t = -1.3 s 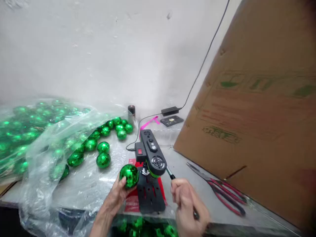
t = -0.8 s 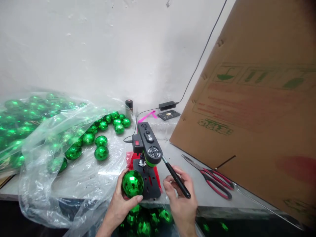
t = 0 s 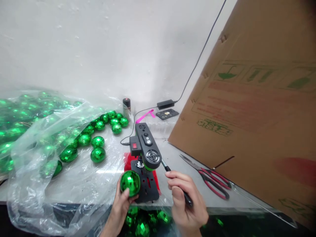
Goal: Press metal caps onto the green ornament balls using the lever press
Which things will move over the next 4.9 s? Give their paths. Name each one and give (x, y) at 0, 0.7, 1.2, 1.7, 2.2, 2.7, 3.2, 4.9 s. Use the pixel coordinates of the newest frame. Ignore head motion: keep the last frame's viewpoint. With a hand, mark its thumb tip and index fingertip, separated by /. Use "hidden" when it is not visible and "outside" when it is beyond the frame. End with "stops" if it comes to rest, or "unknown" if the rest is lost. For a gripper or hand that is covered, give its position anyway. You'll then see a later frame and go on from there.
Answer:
green faceted ornament ball: (130, 184) (138, 179) (145, 180) (146, 181) (147, 182) (147, 182) (147, 181) hidden
press lever with black grip: (178, 186) (180, 186) (181, 187) (180, 189) (178, 194) (177, 192) (176, 192) hidden
left hand: (127, 187)/(127, 177) (143, 183)/(133, 169) (147, 187)/(141, 170) (151, 188)/(141, 169) stops
right hand: (174, 185)/(166, 187) (172, 172)/(166, 186) (173, 173)/(167, 188) (174, 176)/(167, 193) (175, 183)/(165, 197) stops

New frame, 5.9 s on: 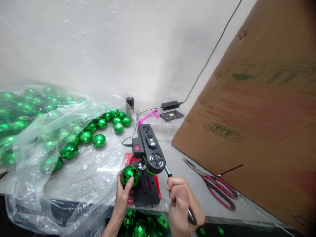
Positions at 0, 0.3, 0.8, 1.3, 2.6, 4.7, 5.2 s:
green faceted ornament ball: (130, 176) (141, 181) (146, 183) (147, 183) (148, 182) hidden hidden
left hand: (131, 175)/(126, 169) (144, 187)/(132, 170) (149, 191)/(140, 171) stops
right hand: (179, 186)/(170, 204) (181, 176)/(173, 197) (180, 179)/(171, 198) (178, 190)/(169, 203) (181, 189)/(169, 206) unknown

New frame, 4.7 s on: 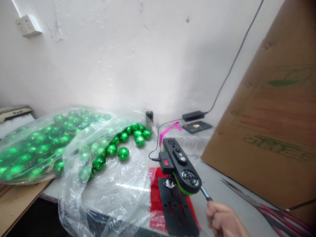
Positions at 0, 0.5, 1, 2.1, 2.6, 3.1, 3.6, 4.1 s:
green faceted ornament ball: (123, 153) (124, 153) (141, 175) (177, 205) stops
press lever with black grip: hidden hidden hidden (235, 230) outside (230, 236) stops

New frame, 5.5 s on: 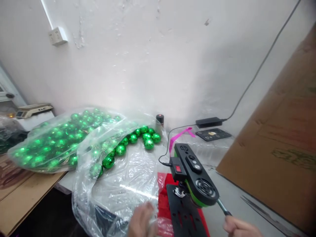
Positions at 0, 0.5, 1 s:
green faceted ornament ball: (120, 150) (122, 149) (143, 184)
left hand: (142, 195)/(144, 187) (130, 147)/(125, 144) (137, 176)/(143, 179)

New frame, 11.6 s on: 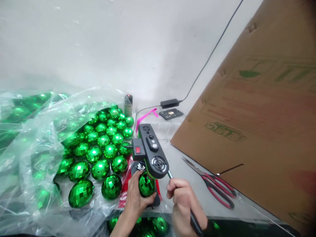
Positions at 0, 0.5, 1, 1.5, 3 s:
press lever with black grip: (185, 204) (185, 203) (185, 205) (185, 206) (174, 197)
right hand: (181, 191)/(170, 202) (179, 190)/(170, 201) (180, 190)/(170, 203) (178, 190)/(168, 203) (171, 192)/(164, 205)

